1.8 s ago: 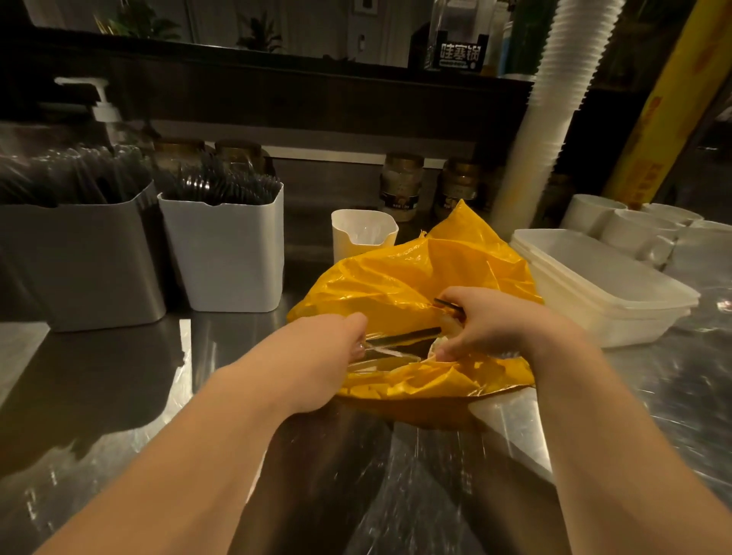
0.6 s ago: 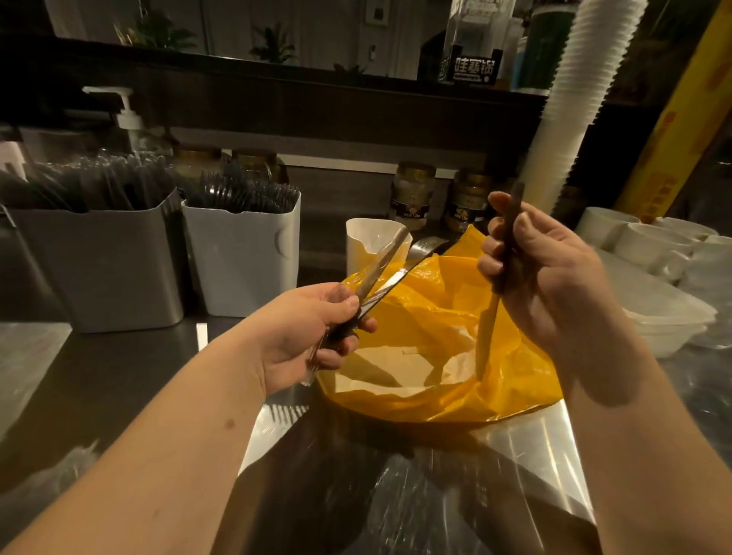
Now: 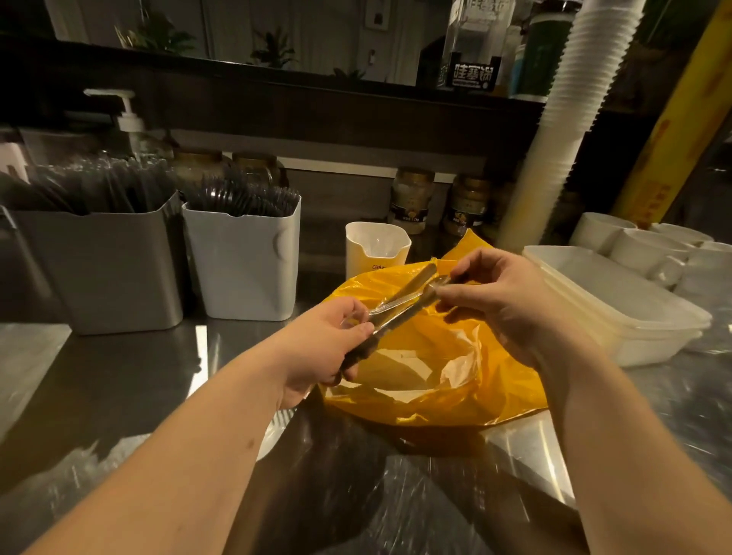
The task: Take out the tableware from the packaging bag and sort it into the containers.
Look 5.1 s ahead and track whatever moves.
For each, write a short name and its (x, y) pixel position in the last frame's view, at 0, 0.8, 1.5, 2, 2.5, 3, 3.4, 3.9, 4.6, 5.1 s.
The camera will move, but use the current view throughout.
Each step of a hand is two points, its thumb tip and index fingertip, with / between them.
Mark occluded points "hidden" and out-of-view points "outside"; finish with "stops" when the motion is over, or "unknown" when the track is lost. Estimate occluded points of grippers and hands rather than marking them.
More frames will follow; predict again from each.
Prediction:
black plastic knife: (462, 289) (421, 299) (424, 321) (457, 248) (482, 212) (431, 70) (286, 73) (217, 42) hidden hidden
black plastic knife: (398, 298) (404, 316) (409, 326) (444, 260) (495, 211) (441, 68) (291, 79) (224, 49) hidden hidden
black plastic fork: (391, 323) (396, 347) (386, 355) (385, 337) (353, 279) (317, 168) (270, 152) hidden hidden hidden
bunch of clear plastic spoons: (372, 315) (381, 338) (366, 334) (365, 319) (327, 284) (239, 252) (139, 261) (73, 214) (78, 203) (188, 272)
left hand: (372, 323)/(375, 326) (369, 343)/(376, 341) (364, 344)/(371, 344) (354, 331)/(360, 340) (328, 291)/(343, 295) (232, 270)/(236, 270) (141, 275)/(149, 275) (78, 242)/(87, 237) (79, 242)/(99, 231) (182, 282)/(196, 285)
right hand: (437, 290)/(448, 280) (429, 306)/(416, 287) (434, 324)/(429, 319) (472, 268)/(473, 296) (455, 244)/(445, 246) (383, 111)/(377, 107) (291, 108)/(290, 80) (224, 76)/(209, 117) (107, 137)/(133, 108) (185, 231)/(182, 229)

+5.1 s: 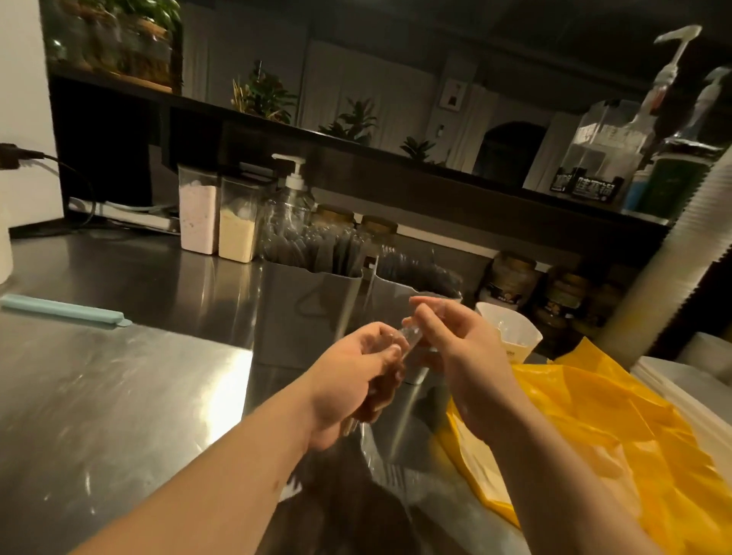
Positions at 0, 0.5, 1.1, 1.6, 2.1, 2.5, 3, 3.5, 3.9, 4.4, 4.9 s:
bunch of clear plastic spoons: (406, 341) (421, 359) (403, 372) (376, 350) (396, 407) (415, 368) (412, 387) (395, 389) (398, 398) (373, 396) (413, 414)
small clear plastic spoon: hidden hidden hidden (397, 416) (411, 409) (433, 382) (450, 391) (445, 398) (441, 404) (435, 411) hidden
left hand: (394, 347)/(411, 354) (402, 361)/(411, 377) (411, 376)/(408, 385) (394, 362)/(379, 367) (376, 408)/(383, 409) (423, 378)/(424, 391) (417, 388)/(426, 380) (406, 355)/(419, 379) (404, 365)/(408, 392) (380, 324)/(402, 360) (410, 351)/(428, 367)
right hand: (416, 309)/(406, 304) (455, 345)/(444, 341) (414, 383)/(412, 377) (467, 342)/(460, 340) (456, 360)/(450, 353) (442, 361)/(439, 370) (463, 347)/(458, 343) (410, 384)/(407, 361) (401, 391)/(395, 383) (418, 367)/(421, 357) (412, 369)/(411, 372)

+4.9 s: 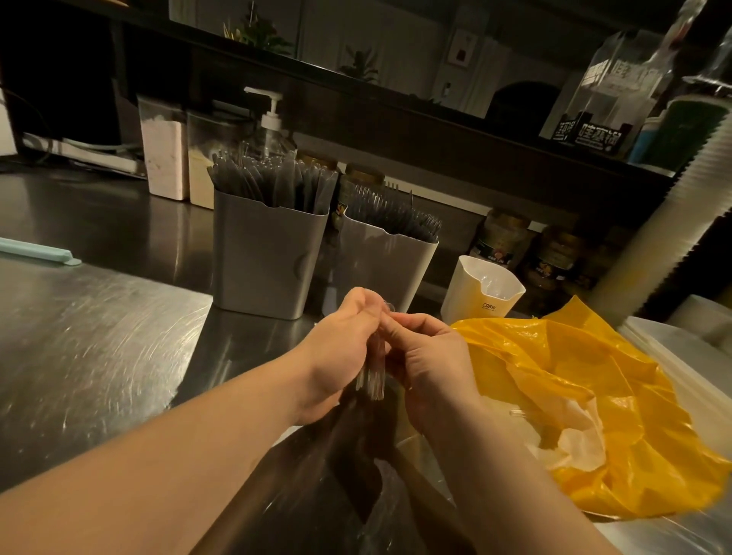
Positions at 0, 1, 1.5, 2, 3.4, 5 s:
yellow plastic packaging bag: (583, 410) (583, 410) (583, 410) (583, 410) (583, 410) (629, 330)
bunch of clear plastic spoons: (375, 360) (396, 332) (395, 324) (402, 322) (485, 286) hidden
left hand: (375, 294)/(396, 313) (385, 321)/(401, 352) (378, 314)/(389, 359) (392, 320)/(394, 359) (472, 341)/(473, 361) (502, 445)/(477, 398)
right hand: (376, 313)/(376, 318) (402, 306)/(401, 299) (401, 312)/(402, 295) (403, 314)/(403, 301) (485, 281)/(476, 274) (612, 247)/(668, 203)

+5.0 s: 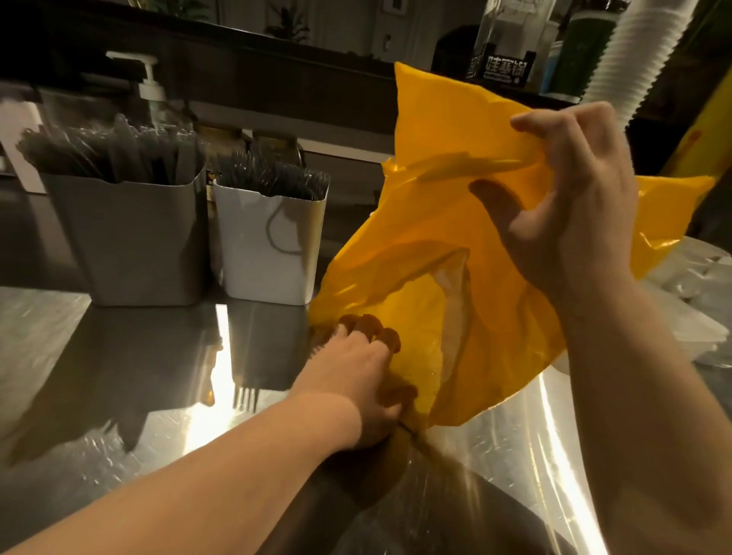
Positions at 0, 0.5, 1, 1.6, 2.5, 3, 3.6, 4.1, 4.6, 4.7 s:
yellow plastic packaging bag: (469, 257) (451, 259) (430, 181) (444, 169) (482, 371) (481, 356) stops
few clear plastic spoons: hidden hidden hidden (359, 325) (327, 364) (320, 262) (321, 300) (307, 282) (320, 293) (322, 291)
left hand: (406, 392)/(387, 351) (411, 404)/(414, 370) (376, 327)/(381, 335) (353, 325)/(357, 338) (336, 377)/(327, 378) (336, 285)/(350, 306) (343, 307)/(342, 320) (337, 304)/(329, 315) (309, 266)/(346, 301) (313, 264)/(345, 295)
right hand: (471, 176)/(519, 120) (509, 155)/(537, 124) (512, 98)/(529, 82) (532, 95)/(535, 95) (536, 315)/(571, 310) (335, 264)/(330, 269) (385, 262)/(379, 270) (339, 314)/(334, 308) (331, 334)/(326, 300) (329, 325)/(326, 290)

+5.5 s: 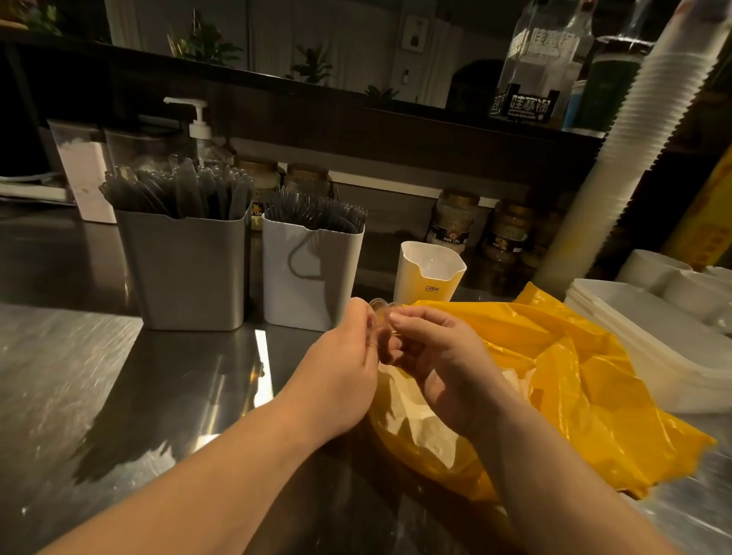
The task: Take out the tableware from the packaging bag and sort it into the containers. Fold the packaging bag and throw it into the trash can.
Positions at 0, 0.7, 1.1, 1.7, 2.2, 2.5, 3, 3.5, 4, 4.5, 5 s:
yellow plastic packaging bag: (538, 395) (538, 395) (538, 395) (538, 395) (538, 395) (538, 395) (477, 418) (388, 500) (347, 456) (356, 482) (374, 483)
few clear plastic spoons: (380, 320) (383, 325) (380, 353) (398, 309) (461, 252) hidden hidden hidden hidden hidden hidden
left hand: (381, 328)/(383, 328) (389, 329)/(383, 336) (373, 378)/(376, 319) (396, 350)/(380, 322) (401, 358)/(396, 356) (443, 405)/(447, 384) (396, 390)/(377, 429) (191, 459)/(228, 420) (328, 435)/(287, 359) (339, 461)/(318, 379) (307, 403)/(288, 359)
right hand: (386, 315)/(379, 319) (394, 322)/(395, 320) (375, 335)/(378, 324) (429, 288)/(427, 272) (462, 239)/(459, 233) (454, 237)/(453, 228) (563, 356)/(560, 331) (502, 386)/(498, 367) (412, 432)/(432, 362) (393, 418)/(417, 371) (453, 364)/(478, 331)

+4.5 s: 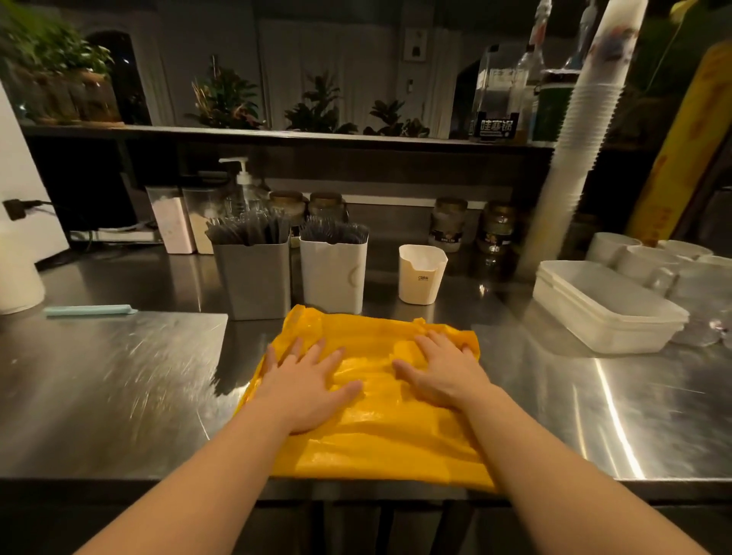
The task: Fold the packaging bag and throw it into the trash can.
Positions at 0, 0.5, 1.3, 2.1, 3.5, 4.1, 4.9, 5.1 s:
yellow plastic packaging bag: (372, 395) (383, 398) (380, 384) (369, 372) (375, 376) (386, 392) (399, 378) (398, 359)
left hand: (360, 381)/(344, 341) (338, 350)/(324, 328) (262, 375)/(267, 369) (279, 330)/(278, 299) (340, 353)/(340, 337) (318, 307)/(346, 316) (356, 382)/(361, 360) (343, 370)/(369, 363)
right hand: (393, 358)/(412, 333) (433, 324)/(453, 302) (472, 356)/(471, 342) (473, 357)/(497, 354) (415, 348)/(405, 323) (406, 364)/(409, 330) (438, 378)/(433, 357) (448, 353)/(438, 325)

